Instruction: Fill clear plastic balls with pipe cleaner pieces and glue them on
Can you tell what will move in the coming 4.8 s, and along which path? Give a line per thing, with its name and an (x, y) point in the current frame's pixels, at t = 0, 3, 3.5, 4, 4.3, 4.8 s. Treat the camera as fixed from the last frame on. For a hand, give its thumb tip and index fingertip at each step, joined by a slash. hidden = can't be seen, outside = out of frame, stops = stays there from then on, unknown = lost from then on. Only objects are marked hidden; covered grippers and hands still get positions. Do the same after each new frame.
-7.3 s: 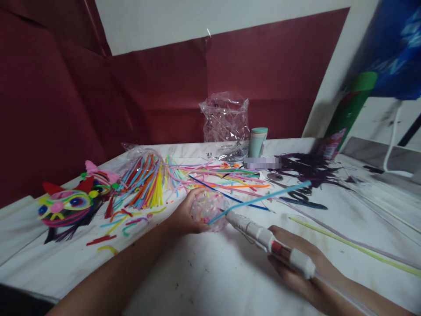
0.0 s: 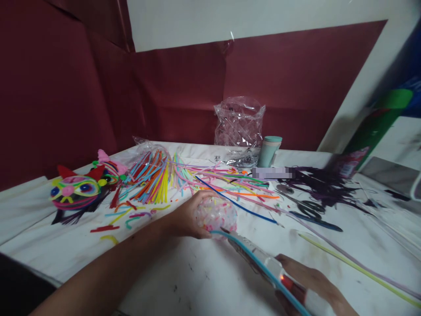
white hot glue gun: hidden hidden hidden (281, 260) (308, 210) (385, 251)
light blue pipe cleaner: (262, 266) (299, 257) (295, 231) (273, 212) (259, 215) (272, 223)
left hand: (211, 239)/(216, 196) (217, 239)/(217, 196) (216, 238)/(216, 196) (213, 238)/(216, 195) (215, 226)/(213, 192) (212, 230)/(212, 192)

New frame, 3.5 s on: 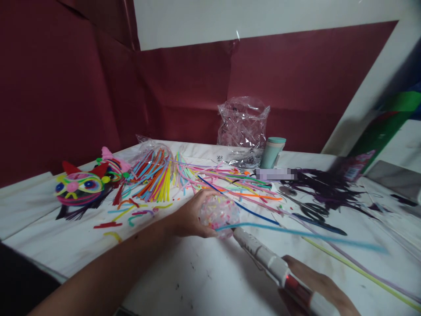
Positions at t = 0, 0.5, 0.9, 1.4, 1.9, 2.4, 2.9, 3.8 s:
clear plastic ball with colorful bits: (219, 215) (218, 216) (216, 210) (216, 212) (217, 213) (217, 216) (217, 217) (219, 225)
white hot glue gun: hidden (285, 261) (305, 211) (375, 247) stops
light blue pipe cleaner: (299, 233) (277, 213) (262, 216) (275, 224) (279, 219) (281, 217) (289, 233) (273, 221)
left hand: (218, 237)/(219, 195) (216, 238)/(219, 195) (217, 226)/(216, 191) (215, 229)/(215, 191) (214, 231)/(214, 192) (214, 236)/(221, 196) (215, 237)/(220, 198) (220, 239)/(222, 205)

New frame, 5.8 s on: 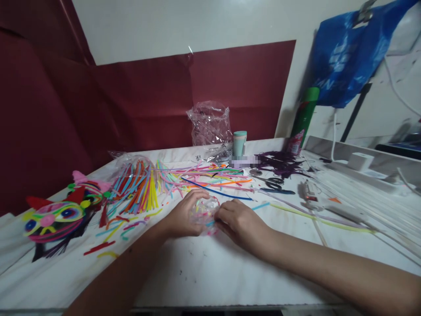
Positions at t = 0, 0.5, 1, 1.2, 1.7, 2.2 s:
light blue pipe cleaner: (255, 208) (215, 216) (219, 209) (219, 209) (219, 215) (216, 225)
left hand: (202, 226)/(210, 199) (210, 209)/(216, 193) (209, 199)/(216, 191) (208, 208)/(215, 191) (212, 228)/(216, 198) (208, 235)/(209, 200)
right hand: (216, 221)/(217, 224) (223, 210)/(224, 215) (225, 204)/(230, 208) (224, 204)/(230, 209) (223, 218)/(224, 222) (220, 226)/(222, 230)

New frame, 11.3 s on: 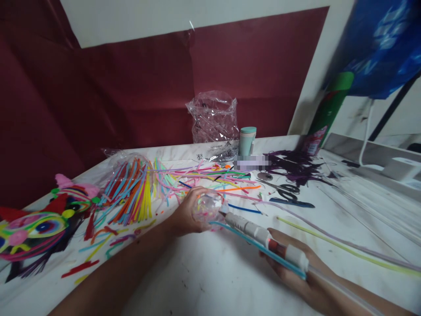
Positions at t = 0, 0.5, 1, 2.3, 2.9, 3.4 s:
light blue pipe cleaner: (257, 245) (256, 237) (244, 219) (252, 224) (247, 212) (251, 213)
left hand: (212, 230)/(210, 193) (212, 228)/(210, 193) (211, 223)/(208, 192) (209, 225)/(209, 192) (212, 233)/(216, 196) (214, 234)/(219, 199)

